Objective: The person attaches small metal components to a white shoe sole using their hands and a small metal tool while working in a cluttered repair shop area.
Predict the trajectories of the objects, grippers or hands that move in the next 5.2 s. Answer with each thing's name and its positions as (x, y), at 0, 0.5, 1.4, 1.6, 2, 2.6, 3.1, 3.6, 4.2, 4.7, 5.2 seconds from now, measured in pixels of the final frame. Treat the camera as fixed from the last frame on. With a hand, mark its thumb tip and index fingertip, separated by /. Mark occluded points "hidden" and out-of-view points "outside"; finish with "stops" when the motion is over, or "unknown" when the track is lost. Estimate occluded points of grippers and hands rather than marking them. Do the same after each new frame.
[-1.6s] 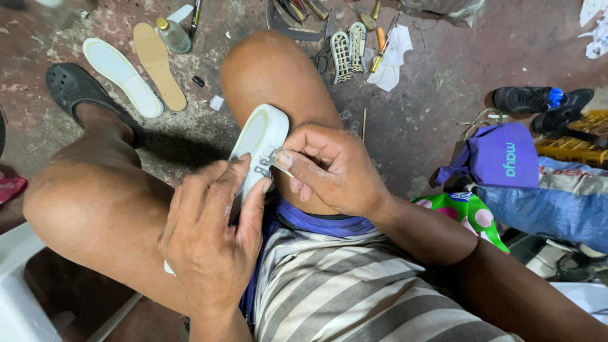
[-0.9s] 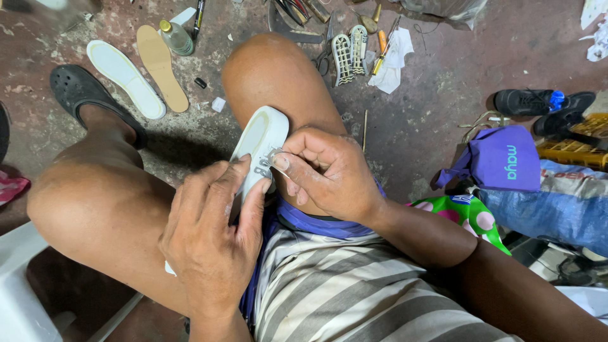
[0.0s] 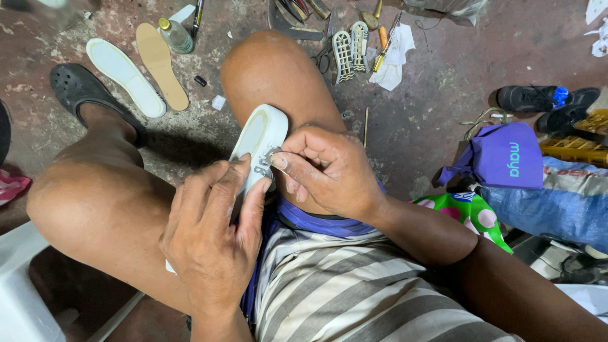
white shoe sole: (252, 176) (253, 176) (254, 174) (253, 175) (253, 175) (252, 176) (279, 184) (286, 195) stops
small metal razor blade: (272, 156) (274, 157) (278, 152) (274, 155) (272, 157) (280, 146) (277, 85) (246, 95) (230, 106) (228, 110) (222, 107)
left hand: (265, 183)/(242, 161) (266, 183)/(243, 160) (267, 181)/(245, 160) (265, 182)/(245, 159) (267, 184)/(246, 159) (264, 183)/(240, 159) (293, 190)/(269, 172) (277, 183)/(269, 174) (270, 187)/(262, 178) (270, 186)/(259, 175) (272, 182)/(260, 177)
right hand: (280, 161)/(281, 163) (283, 163)/(283, 163) (284, 159)/(286, 157) (283, 159)/(284, 158) (278, 161)/(283, 155) (288, 149)/(291, 147) (287, 88)/(286, 82) (258, 97)/(262, 102) (243, 106)/(248, 113) (233, 114)/(242, 120) (233, 110)/(242, 116)

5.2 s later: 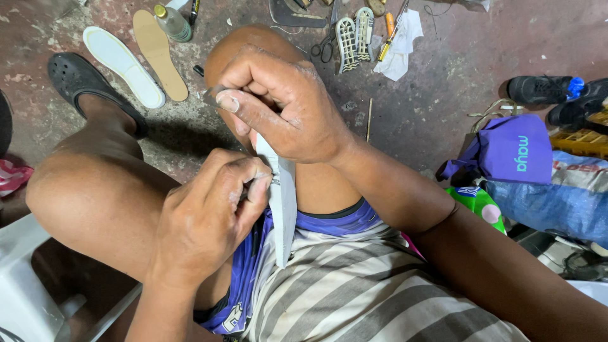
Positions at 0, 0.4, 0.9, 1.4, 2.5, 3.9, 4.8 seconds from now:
white shoe sole: (283, 193) (285, 191) (287, 191) (285, 192) (283, 193) (247, 210) (245, 212)
small metal razor blade: (214, 96) (213, 96) (218, 98) (216, 97) (221, 96) (253, 164) (252, 174)
left hand: (267, 175)/(254, 170) (252, 188)/(252, 171) (271, 177)/(255, 170) (274, 180)/(259, 175) (264, 181)/(255, 179) (203, 156)/(244, 139) (209, 153)/(246, 143)
right hand: (225, 99)/(235, 106) (227, 98)/(240, 109) (227, 101)/(236, 109) (227, 101)/(236, 109) (232, 99)/(237, 104) (263, 162)/(267, 169) (255, 178)/(262, 175)

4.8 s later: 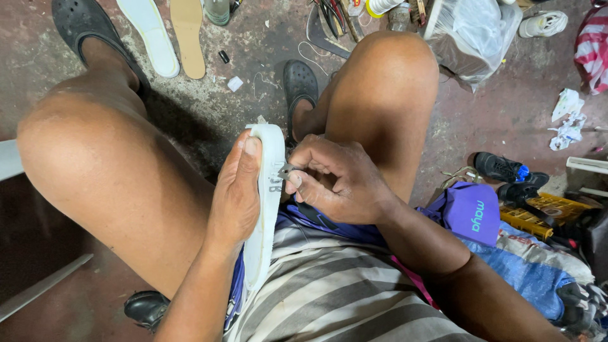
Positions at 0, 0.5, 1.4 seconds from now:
left hand: (250, 140)/(281, 140) (250, 139)/(280, 146) (259, 137)/(289, 150)

